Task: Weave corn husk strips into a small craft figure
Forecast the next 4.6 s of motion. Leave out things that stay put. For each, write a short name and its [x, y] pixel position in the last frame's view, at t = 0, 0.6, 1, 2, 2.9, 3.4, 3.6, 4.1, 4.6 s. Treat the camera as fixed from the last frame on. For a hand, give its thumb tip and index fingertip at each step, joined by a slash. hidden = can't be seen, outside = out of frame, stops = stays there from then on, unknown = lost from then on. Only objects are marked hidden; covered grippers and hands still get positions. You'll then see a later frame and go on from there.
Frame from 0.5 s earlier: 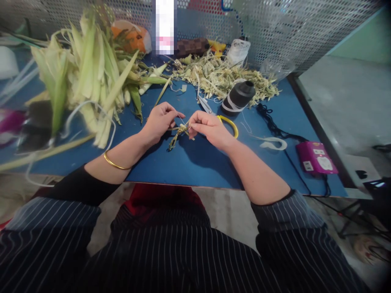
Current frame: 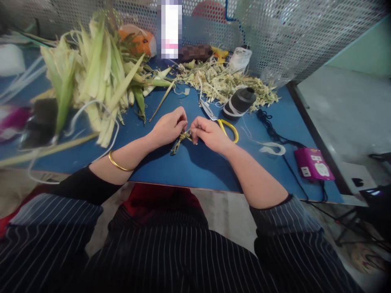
small woven corn husk figure: [183, 137] [190, 119] [188, 122] [169, 112] [168, 108] [167, 104] [164, 101] [171, 107] [172, 107]
scissors with red and yellow handles: [217, 122] [217, 122] [217, 122] [213, 124] [220, 118] [207, 121] [205, 127] [200, 128] [200, 127]
left hand: [184, 123]/[186, 125] [185, 104]/[183, 108] [192, 125]/[191, 125] [176, 111]/[169, 115] [174, 106]/[171, 110] [169, 102]/[168, 107] [167, 100]/[165, 104] [174, 106]/[174, 109] [174, 105]/[175, 108]
right hand: [192, 131]/[193, 132] [198, 117]/[199, 120] [205, 112]/[205, 114] [215, 132]/[220, 118] [218, 124]/[217, 113] [199, 132]/[199, 119] [196, 138]/[197, 123] [192, 135]/[194, 123] [190, 132]/[192, 126]

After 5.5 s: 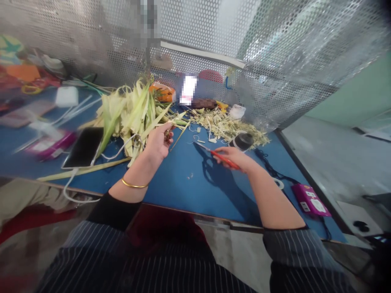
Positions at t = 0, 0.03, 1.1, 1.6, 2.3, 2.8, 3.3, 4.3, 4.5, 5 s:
small woven corn husk figure: [172, 125] [171, 125] [185, 134] [199, 146] [201, 149] [200, 149] [185, 131] stops
scissors with red and yellow handles: [218, 155] [217, 151] [228, 134] [220, 145] [221, 144] [218, 145] [208, 151] [204, 153] stops
left hand: [173, 124]/[172, 123] [173, 124]/[172, 124] [187, 134]/[186, 131] [198, 146]/[198, 143] [203, 144]/[202, 147] [203, 144]/[200, 146] [186, 128]/[184, 128] [186, 130]/[185, 129] stops
right hand: [213, 155]/[212, 152] [214, 152]/[213, 149] [214, 139]/[221, 133] [208, 146]/[213, 139] [210, 146]/[214, 140] [208, 146]/[212, 140] [202, 156]/[200, 149] [197, 159]/[201, 148] [198, 158]/[200, 148] [199, 155]/[202, 151]

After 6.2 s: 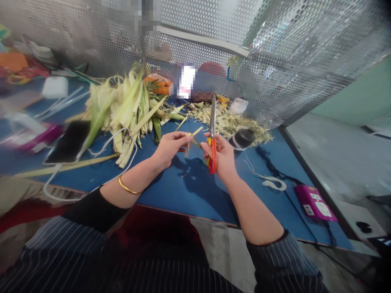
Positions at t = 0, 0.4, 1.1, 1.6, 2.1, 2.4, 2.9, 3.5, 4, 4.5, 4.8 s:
small woven corn husk figure: [192, 138] [180, 126] [178, 130] [176, 129] [178, 129] [178, 129] [182, 137] [190, 147] [195, 139] [193, 138] [185, 132]
scissors with red and yellow handles: [212, 141] [212, 147] [209, 152] [209, 152] [209, 152] [210, 152] [222, 141] [208, 148] [211, 148] [211, 147] [218, 144]
left hand: [195, 137]/[192, 139] [180, 124]/[178, 128] [182, 130]/[180, 131] [182, 129]/[180, 131] [182, 128]/[180, 130] [182, 127]/[180, 130] [184, 131]/[184, 134] [194, 140]/[191, 142] [200, 146]/[202, 130] [198, 140]/[197, 135] [185, 128]/[186, 131]
right hand: [202, 143]/[206, 137] [202, 152]/[203, 146] [200, 157]/[201, 150] [200, 159]/[202, 148] [200, 158]/[202, 150] [200, 158]/[203, 155] [210, 142]/[213, 137] [197, 151]/[199, 144] [204, 148]/[203, 146] [204, 145]/[201, 143] [207, 151]/[208, 140]

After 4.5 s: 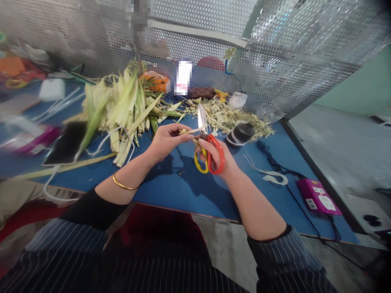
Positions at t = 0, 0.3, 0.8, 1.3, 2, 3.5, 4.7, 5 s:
small woven corn husk figure: [188, 134] [181, 128] [180, 130] [178, 132] [179, 130] hidden hidden hidden
scissors with red and yellow handles: [206, 142] [215, 139] [208, 149] [210, 149] [202, 154] [199, 151] stops
left hand: [193, 136]/[193, 131] [180, 125]/[182, 127] [179, 129]/[181, 131] [182, 129]/[182, 133] [180, 129]/[182, 127] [182, 165]/[186, 164] [179, 171]/[185, 173] [177, 173]/[185, 174]
right hand: [200, 141]/[197, 140] [203, 147]/[205, 136] [199, 156]/[199, 144] [201, 157]/[202, 149] [204, 157]/[206, 151] [172, 105]/[172, 105] [191, 122]/[183, 115] [189, 125]/[182, 119]

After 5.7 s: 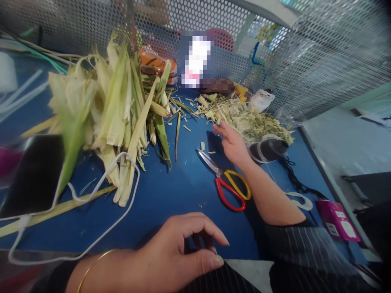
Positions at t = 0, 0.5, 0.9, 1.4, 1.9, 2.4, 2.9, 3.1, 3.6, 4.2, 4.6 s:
left hand: [229, 261]/[228, 246] [226, 257]/[227, 244] [228, 255]/[228, 243] [230, 266]/[224, 278] [233, 276]/[216, 284] [224, 257]/[222, 259] [224, 256]/[223, 258] [224, 257]/[223, 258] [225, 263]/[223, 262] [228, 267]/[223, 262] [227, 268]/[222, 262]
right hand: [222, 143]/[215, 120] [223, 142]/[220, 129] [240, 128]/[238, 125] [244, 143]/[245, 132] [237, 189]/[237, 180] [234, 187]/[233, 169] [233, 169]/[227, 154] [227, 169]/[224, 154] [211, 161]/[212, 141] [205, 161]/[203, 140] [212, 173]/[217, 162]

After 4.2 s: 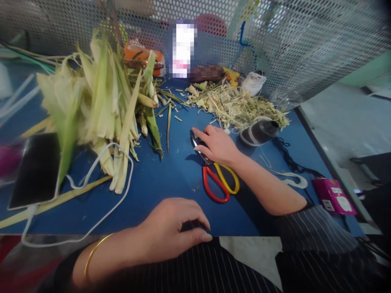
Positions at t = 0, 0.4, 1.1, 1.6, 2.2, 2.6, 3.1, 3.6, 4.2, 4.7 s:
scissors with red and yellow handles: [211, 168] [211, 165] [221, 170] stops
thin loose corn husk strip: [169, 128] [169, 128] [169, 128] [170, 134] [176, 139] [175, 138] [191, 132] [204, 112] stops
left hand: [213, 237]/[211, 235] [213, 238]/[210, 234] [212, 234]/[209, 229] [211, 235]/[208, 228] [209, 235]/[207, 230] [209, 229]/[208, 225] [209, 231]/[207, 226] [208, 227]/[206, 222] [210, 238]/[207, 227] [207, 231]/[202, 219]
right hand: [195, 148]/[194, 128] [203, 160]/[208, 149] [165, 141]/[164, 115] [163, 149]/[162, 122] [217, 115]/[194, 115] [175, 154]/[170, 136] [186, 133]/[184, 114] [166, 118]/[163, 106] [181, 125]/[177, 113] [169, 131]/[162, 122]

